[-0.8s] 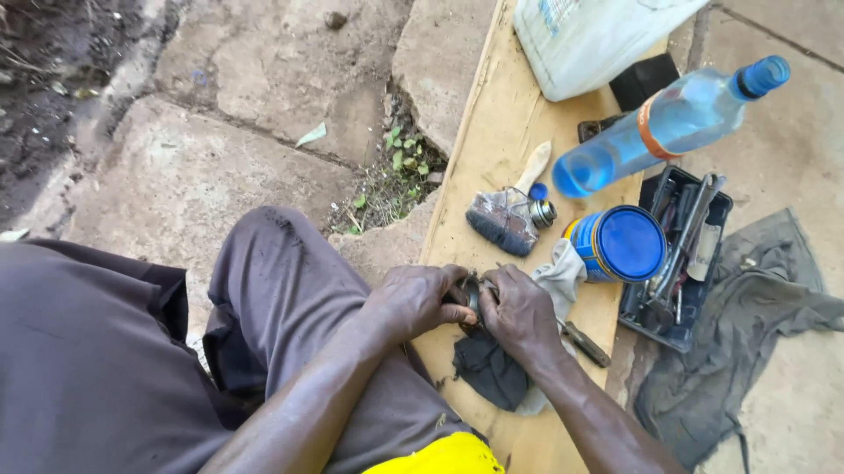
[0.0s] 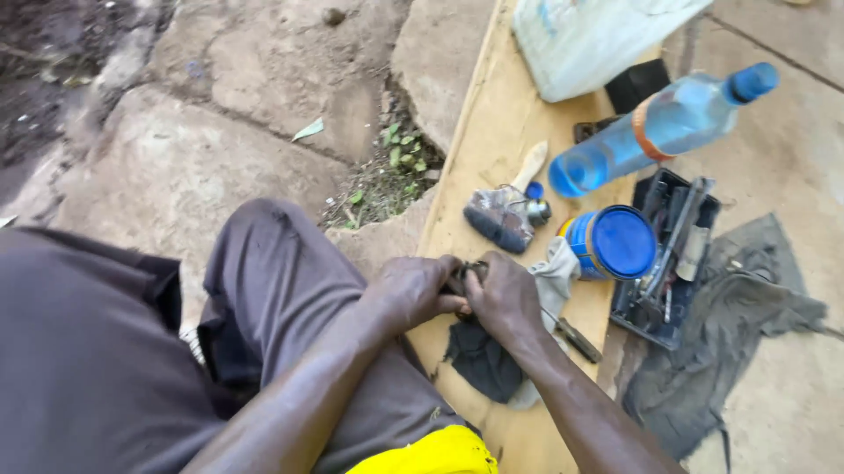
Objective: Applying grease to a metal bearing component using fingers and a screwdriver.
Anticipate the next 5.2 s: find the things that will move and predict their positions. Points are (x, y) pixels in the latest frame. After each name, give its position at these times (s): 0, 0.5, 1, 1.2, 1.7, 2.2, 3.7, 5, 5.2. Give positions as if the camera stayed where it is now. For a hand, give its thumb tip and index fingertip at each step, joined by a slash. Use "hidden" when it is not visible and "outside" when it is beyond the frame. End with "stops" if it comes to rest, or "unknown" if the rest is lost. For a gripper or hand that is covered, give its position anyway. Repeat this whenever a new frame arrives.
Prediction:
left hand: (460, 308)/(453, 268) (463, 303)/(454, 267) (461, 302)/(454, 266) (459, 302)/(451, 266) (460, 307)/(451, 268) (457, 301)/(448, 264) (458, 305)/(448, 265) (451, 288)/(426, 271) (468, 298)/(456, 280)
right hand: (471, 276)/(483, 274) (467, 273)/(475, 270) (472, 272)/(474, 268) (475, 283)/(491, 280) (468, 275)/(485, 278) (461, 272)/(463, 266) (470, 276)/(479, 270) (496, 342)/(500, 335) (499, 338)/(506, 338)

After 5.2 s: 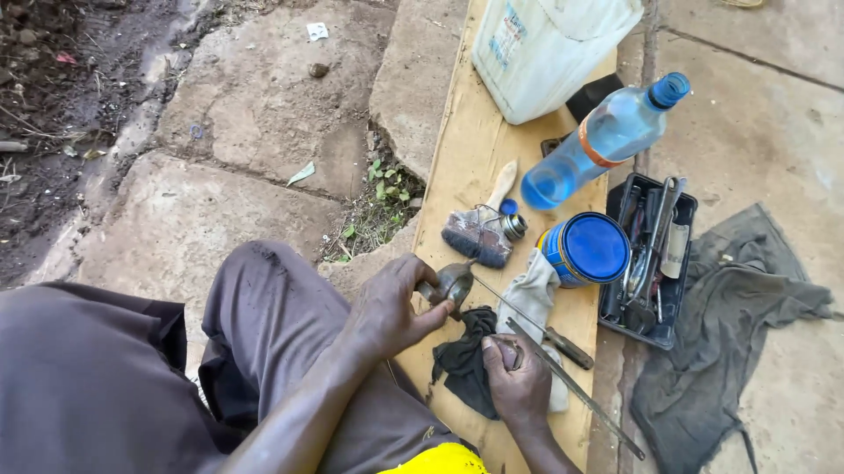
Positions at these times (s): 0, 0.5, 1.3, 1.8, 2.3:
metal bearing housing: (451, 286) (454, 295) (485, 291) (451, 293) (416, 284)
left hand: (445, 306)/(431, 290) (433, 310)/(426, 291) (460, 254)/(494, 257) (421, 254)/(482, 272) (372, 253)/(427, 235)
right hand: (487, 346)/(495, 346) (495, 342)/(504, 339) (484, 375)/(497, 367) (474, 370)/(485, 357) (487, 386)/(500, 378)

